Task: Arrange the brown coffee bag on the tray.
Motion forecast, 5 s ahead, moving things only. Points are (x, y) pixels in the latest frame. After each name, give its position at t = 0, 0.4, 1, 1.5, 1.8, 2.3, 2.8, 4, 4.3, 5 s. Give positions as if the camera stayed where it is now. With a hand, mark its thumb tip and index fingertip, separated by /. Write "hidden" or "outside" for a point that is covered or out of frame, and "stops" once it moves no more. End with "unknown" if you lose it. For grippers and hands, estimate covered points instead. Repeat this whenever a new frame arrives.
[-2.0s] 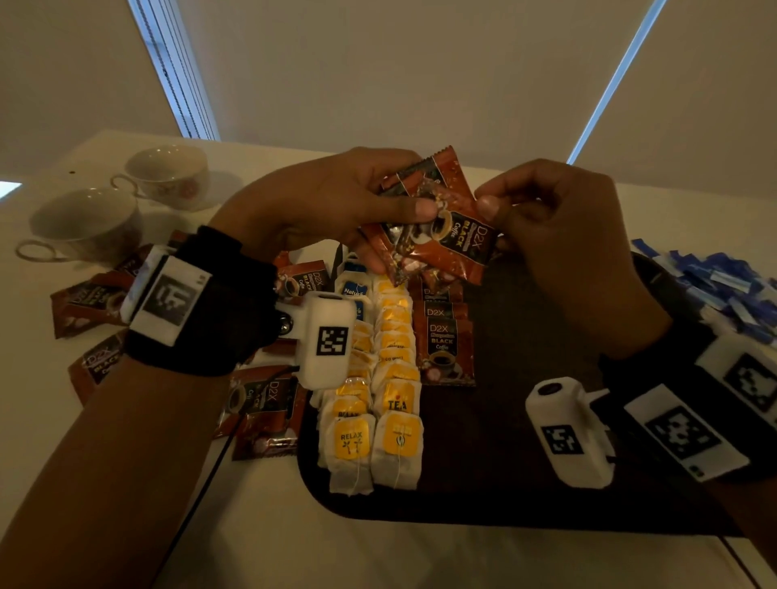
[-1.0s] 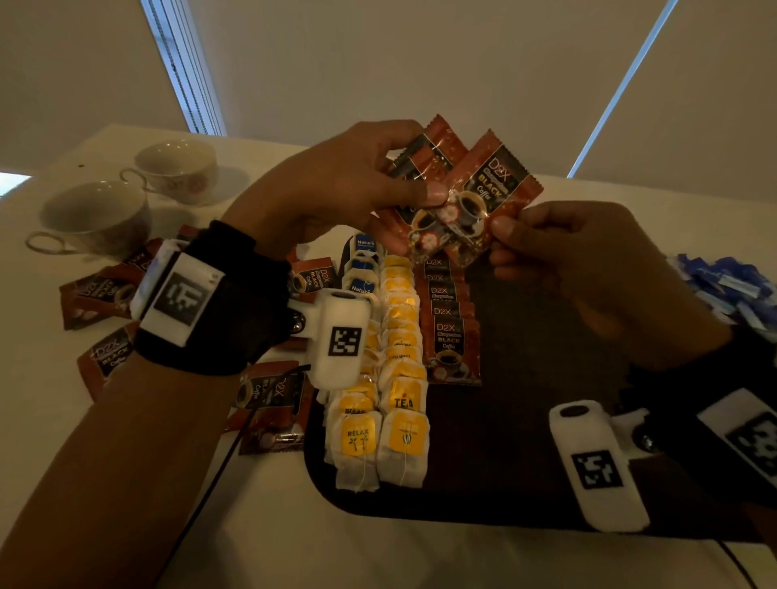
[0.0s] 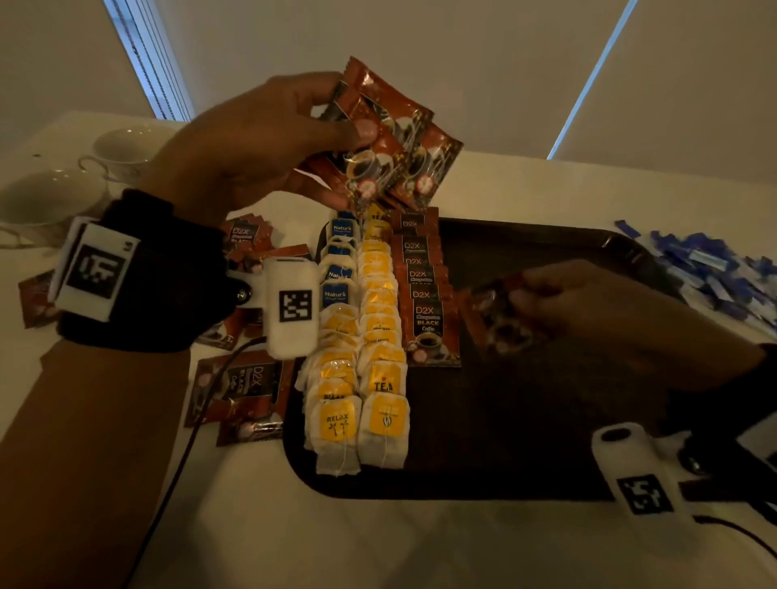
small bunch of brown coffee sachets: (386, 140) (388, 150) (385, 152) (389, 162) (402, 187) (395, 222) (399, 227) (373, 183) (376, 184) (387, 193)
brown D2X coffee sachet: (500, 316) (451, 360) (431, 353) (426, 353) (424, 349) (424, 349) (424, 349) (424, 349) (424, 349) hidden
brown D2X coffee sachet: hidden hidden hidden hidden hidden (425, 180) (450, 165) (468, 369) (450, 389) (436, 373)
left hand: (374, 128)/(387, 108) (382, 138)/(395, 119) (379, 144)/(390, 123) (383, 150)/(395, 128) (399, 179)/(413, 158) (418, 205)/(433, 186) (419, 208)/(430, 184) (381, 171)/(376, 156) (383, 169)/(381, 156) (396, 181)/(393, 168)
right hand: (512, 300)/(492, 300) (475, 337)/(471, 332) (462, 339)/(460, 342) (456, 333)/(458, 338) (464, 242)/(471, 246) (428, 202)/(446, 191) (471, 192)/(463, 202) (496, 354)/(477, 362) (483, 383)/(472, 363) (464, 362)/(454, 312)

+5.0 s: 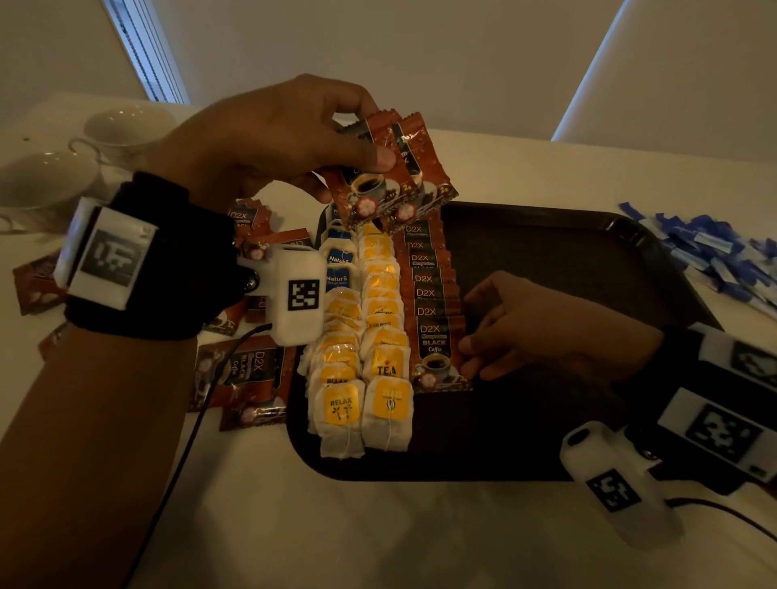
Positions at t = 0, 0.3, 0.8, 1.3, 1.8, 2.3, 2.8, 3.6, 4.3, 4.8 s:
small bunch of brown coffee sachets: (388, 172) (391, 179) (394, 211) (385, 188) (387, 185) (386, 186) (385, 189) (383, 216) (372, 198) (372, 200)
brown D2X coffee sachet: hidden hidden (451, 222) (485, 260) (457, 386) (440, 378) (440, 378) (430, 380) (430, 380) hidden
brown D2X coffee sachet: hidden hidden hidden hidden hidden hidden hidden (442, 223) (459, 388) (442, 410)
left hand: (398, 159)/(394, 146) (401, 166)/(400, 154) (424, 203)/(425, 193) (400, 178)/(404, 166) (397, 177)/(402, 161) (397, 177)/(402, 162) (395, 180)/(403, 165) (412, 210)/(423, 198) (392, 191)/(403, 174) (391, 194)/(405, 178)
right hand: (467, 345)/(456, 296) (458, 307)/(467, 272) (458, 224)/(459, 218) (516, 265)/(507, 256) (493, 384)/(479, 364) (464, 372)/(454, 310) (461, 354)/(457, 353) (454, 225)/(456, 228) (503, 381)/(493, 384) (480, 400)/(483, 414)

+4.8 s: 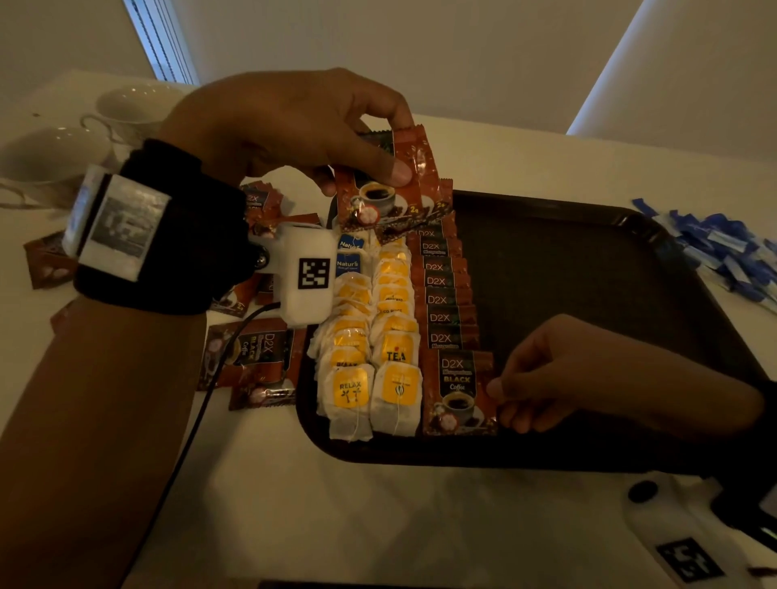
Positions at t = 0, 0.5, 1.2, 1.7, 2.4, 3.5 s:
small bunch of brown coffee sachets: (388, 182) (387, 179) (389, 182) (388, 183) (388, 182) (377, 153)
brown D2X coffee sachet: (459, 392) (448, 379) (452, 381) (448, 364) (443, 360) (443, 360)
left hand: (409, 176)/(422, 161) (408, 172)/(421, 159) (412, 171)/(424, 161) (410, 171)/(420, 160) (408, 173)/(421, 160) (407, 143)/(413, 142)
right hand: (489, 389)/(492, 403) (475, 373)/(477, 386) (455, 374)/(480, 391) (453, 362)/(477, 377) (454, 316)/(459, 301) (511, 377)/(503, 375)

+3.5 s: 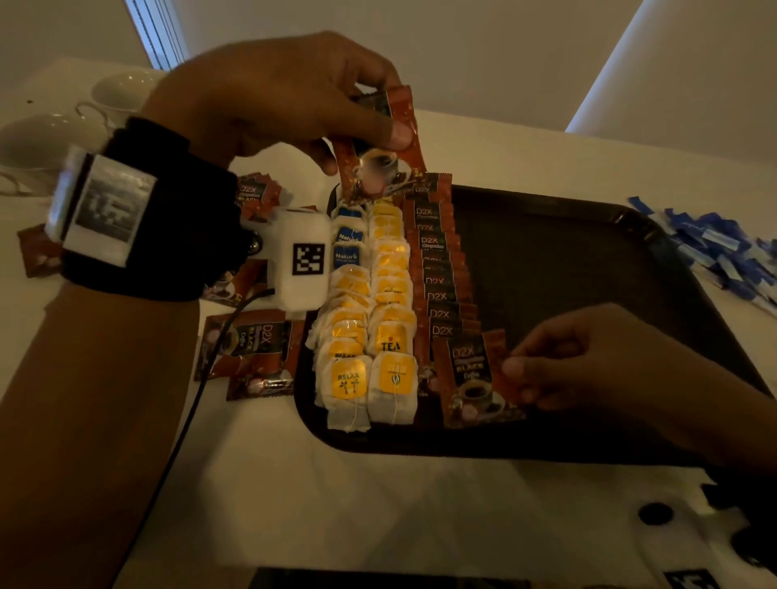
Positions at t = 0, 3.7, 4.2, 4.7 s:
brown D2X coffee sachet: (478, 379) (451, 394) stops
right hand: (509, 369)/(501, 367) (451, 214)/(460, 228) (444, 223)/(454, 221) (447, 400)/(418, 296)

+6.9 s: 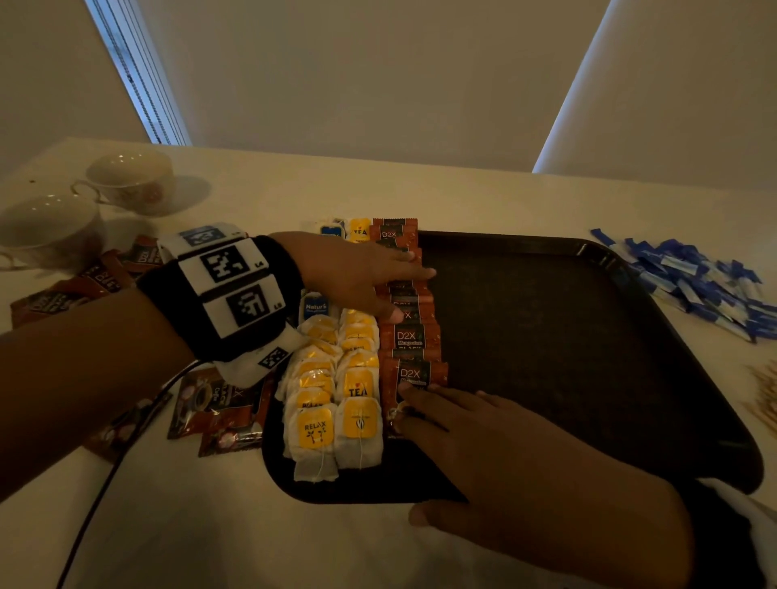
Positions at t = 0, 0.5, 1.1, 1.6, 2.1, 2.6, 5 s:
left hand: (403, 314)/(430, 264) (380, 282)/(366, 253) (380, 264)/(374, 234) (378, 286)/(382, 269) (391, 305)/(376, 289) (388, 293)/(381, 270) unknown
right hand: (402, 506)/(375, 403) (426, 305)/(455, 279) (391, 275)/(411, 271) (406, 327)/(436, 322) (397, 317)/(414, 305) (414, 328)/(436, 322) unknown

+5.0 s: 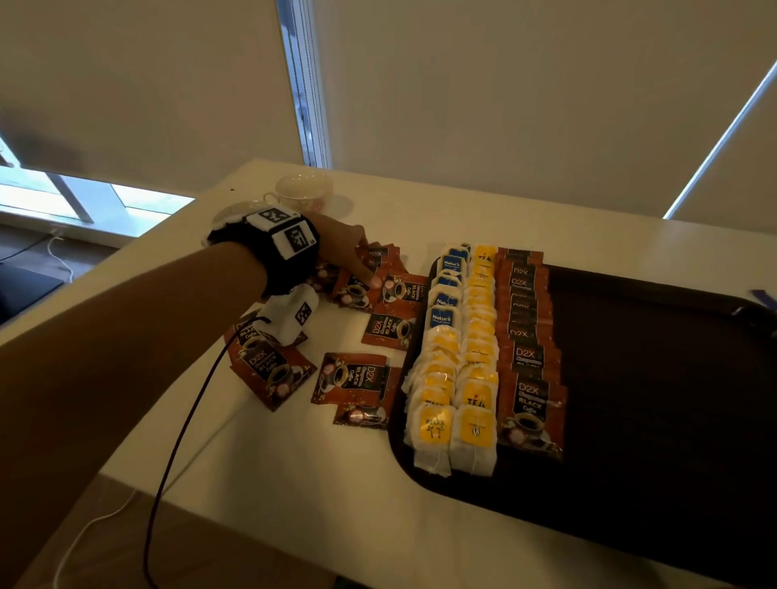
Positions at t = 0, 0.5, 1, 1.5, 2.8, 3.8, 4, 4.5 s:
large bunch of brown coffee sachets: (368, 270) (386, 258) (414, 239) (464, 205) (531, 200) (479, 154) (485, 156) (497, 164)
brown D2X coffee sachet: hidden hidden hidden hidden (599, 161) (658, 216) (608, 262) (567, 276)

